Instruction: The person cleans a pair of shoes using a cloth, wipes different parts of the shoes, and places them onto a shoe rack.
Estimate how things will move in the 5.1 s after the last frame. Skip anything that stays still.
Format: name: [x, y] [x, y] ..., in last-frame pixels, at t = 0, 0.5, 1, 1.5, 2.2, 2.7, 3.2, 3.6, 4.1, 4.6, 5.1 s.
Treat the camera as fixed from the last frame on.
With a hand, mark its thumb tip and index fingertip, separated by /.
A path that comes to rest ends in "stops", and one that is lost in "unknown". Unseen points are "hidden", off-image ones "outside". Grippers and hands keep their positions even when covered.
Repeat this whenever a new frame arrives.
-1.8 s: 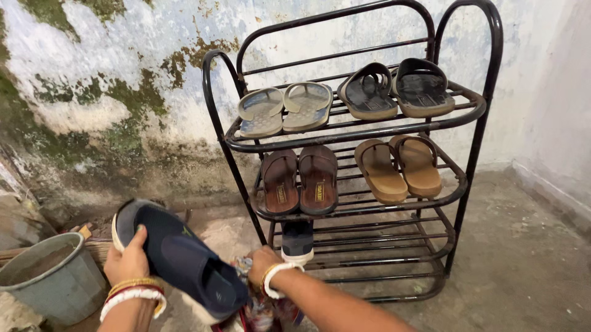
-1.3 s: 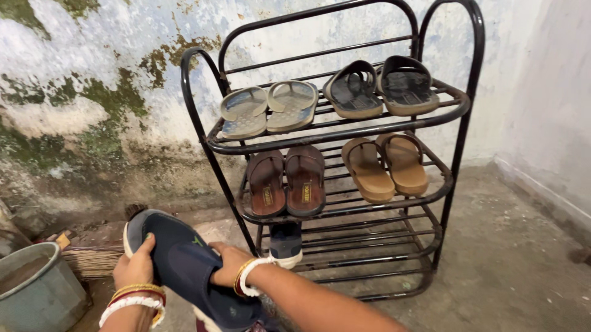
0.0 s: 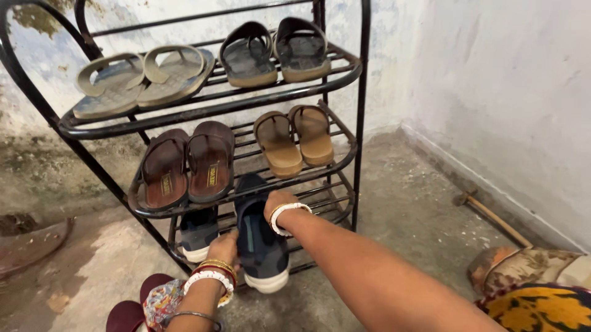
navy sneaker with white sole: [260, 235] [239, 210] [230, 207] [230, 191] [240, 212] stops
maroon slip-on shoe: [125, 319] [125, 319] [125, 319] [125, 319] [125, 319] [125, 319] [124, 319] [130, 330] [106, 311] [72, 290] [63, 294]
multicoloured patterned cloth: [164, 304] [164, 304] [164, 304] [164, 304] [164, 304] [164, 304] [143, 273] [137, 273] [66, 268] outside hidden
left hand: [235, 232]/[239, 237] [217, 225]/[200, 209] [214, 232]/[200, 215] [214, 233]/[194, 208] [163, 287]/[135, 258] [136, 320]/[114, 309] [142, 329]/[123, 315] outside/[117, 325] [95, 296]/[86, 274] outside outside
right hand: [274, 208]/[275, 207] [252, 189]/[251, 172] [243, 193]/[244, 183] [216, 210]/[215, 200] [148, 278]/[137, 259] [130, 318]/[120, 300] [154, 309]/[153, 311] [141, 304]/[135, 301] [109, 288]/[104, 269] [15, 276]/[6, 259] outside

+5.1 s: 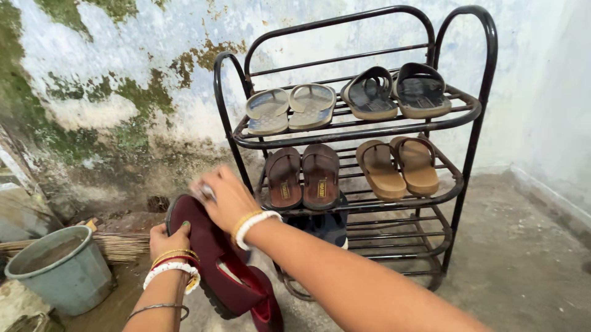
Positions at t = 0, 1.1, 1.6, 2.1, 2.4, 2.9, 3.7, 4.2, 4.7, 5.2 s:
maroon slip-on shoe: [214, 256] [224, 237] [209, 226] [202, 234] [243, 252] [210, 238] [219, 243] [195, 238] [202, 224] [200, 230]
multicoloured patterned cloth: [207, 191] [278, 260] [225, 204] [272, 235] [207, 208] [276, 240] [216, 186] [259, 255] [217, 216] [228, 235]
left hand: [187, 225]/[168, 228] [184, 212]/[179, 212] [181, 210]/[175, 209] [155, 217]/[149, 218] [199, 207]/[194, 198] [162, 214]/[160, 211] [184, 211]/[177, 210] [153, 218]/[145, 221] [177, 207]/[174, 205] [170, 212]/[163, 212]
right hand: [206, 199]/[196, 186] [274, 242]/[266, 229] [217, 252]/[193, 220] [284, 244]/[268, 232] [214, 220]/[194, 183] [264, 232]/[266, 217] [233, 211]/[222, 168] [285, 270]/[273, 263] [233, 243]/[212, 208] [235, 243]/[233, 230]

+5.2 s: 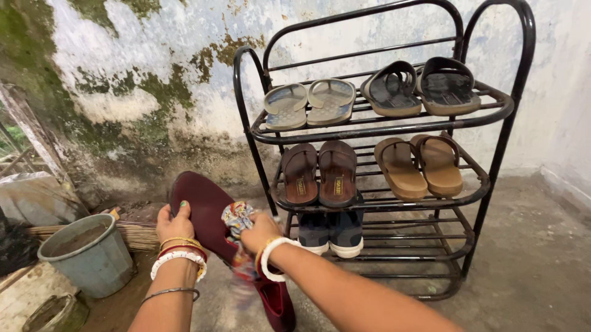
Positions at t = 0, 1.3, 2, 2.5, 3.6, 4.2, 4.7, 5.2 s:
maroon slip-on shoe: [212, 219] [205, 223] [177, 237] [193, 220] [194, 229] [204, 242] [248, 247] [344, 254]
multicoloured patterned cloth: [240, 226] [264, 202] [256, 245] [213, 200] [196, 203] [264, 288] [300, 297] [300, 297]
left hand: [184, 201]/[177, 200] [163, 206]/[154, 211] [129, 225]/[124, 231] [172, 207]/[168, 205] [174, 207]/[167, 210] [167, 217]/[159, 221] [211, 214]/[205, 216] [301, 223]/[297, 241]
right hand: [246, 234]/[245, 221] [274, 212]/[274, 200] [283, 260]/[279, 254] [236, 234]/[212, 204] [221, 234]/[200, 206] [279, 297]/[278, 284] [270, 260]/[274, 230] [361, 231]/[357, 231]

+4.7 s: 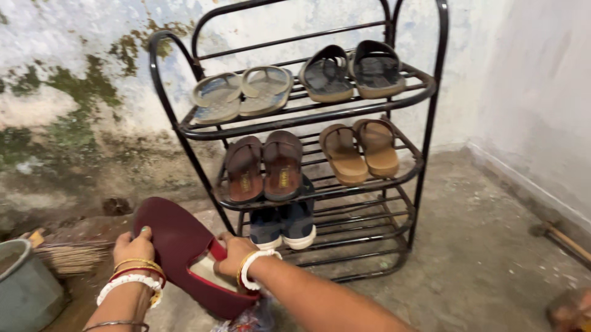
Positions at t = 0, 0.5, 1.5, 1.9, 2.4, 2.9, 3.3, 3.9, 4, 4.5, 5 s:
maroon slip-on shoe: [194, 258] [313, 247] [364, 204] [357, 199] [358, 193] [354, 219] stops
maroon slip-on shoe: [223, 307] [223, 307] [223, 307] [223, 307] [223, 307] [223, 307] [223, 307] [223, 307] [241, 240] [237, 249] [242, 238]
multicoloured patterned cloth: [245, 321] [245, 321] [245, 321] [245, 321] [245, 321] [245, 321] [245, 321] [235, 308] [237, 305] [255, 319] [239, 266]
left hand: [148, 228]/[142, 231] [252, 223]/[250, 242] [347, 214]/[336, 213] [337, 206]/[326, 198] [332, 195]/[327, 194] [297, 217]/[296, 213] [246, 242]/[245, 240] [228, 276]/[226, 282] [228, 283]/[229, 283] [235, 299]/[222, 279] [223, 278]/[221, 270]
right hand: [217, 268]/[221, 235] [312, 223]/[309, 224] [354, 195]/[358, 196] [345, 195]/[349, 194] [335, 199]/[338, 200] [305, 213]/[302, 210] [256, 242]/[253, 237] [232, 301]/[234, 275] [235, 308]/[235, 278] [248, 298]/[248, 296] [241, 258]/[244, 245]

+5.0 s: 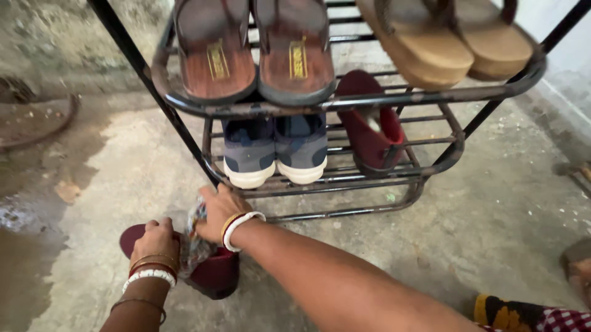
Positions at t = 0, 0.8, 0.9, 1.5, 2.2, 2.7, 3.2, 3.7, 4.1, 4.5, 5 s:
maroon slip-on shoe: [185, 258] [234, 218] [225, 205] [245, 141] [218, 141] [119, 215] [89, 212] [95, 182] [100, 201] [78, 180] [59, 201]
multicoloured patterned cloth: [196, 235] [243, 208] [251, 209] outside hidden [196, 192] [87, 152] hidden hidden [161, 112] [148, 222]
left hand: [173, 238]/[169, 226] [197, 144]/[151, 123] [163, 121]/[78, 120] [221, 12]/[165, 30] outside/[86, 10] outside outside outside outside outside outside
right hand: [199, 218]/[205, 195] [244, 201]/[242, 154] [253, 198]/[245, 145] outside outside [246, 203]/[212, 133] [113, 227]/[47, 98] unknown

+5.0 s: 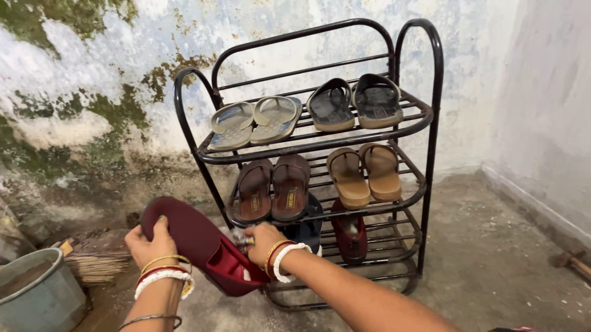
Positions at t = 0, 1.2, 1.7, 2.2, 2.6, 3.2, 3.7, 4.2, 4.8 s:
maroon slip-on shoe: [203, 246] [166, 244] [219, 256] [219, 263] [199, 245] [209, 244] [183, 229] [173, 245] [200, 243]
multicoloured patterned cloth: [240, 240] [235, 251] [206, 205] [205, 190] [262, 251] [268, 252] [207, 223] [242, 252] [237, 247]
left hand: [161, 216]/[144, 221] [125, 234]/[113, 250] [181, 211]/[184, 206] [182, 221]/[182, 213] [150, 224]/[150, 215] [166, 218]/[162, 211] [163, 217]/[159, 214] [126, 227]/[117, 228] [156, 218]/[154, 214]
right hand: [245, 247]/[237, 230] [257, 279]/[250, 274] [230, 250]/[198, 213] [231, 237]/[203, 198] [265, 256]/[268, 249] [267, 262]/[263, 251] [221, 272]/[185, 256] [264, 281]/[261, 275] [249, 271]/[233, 264]

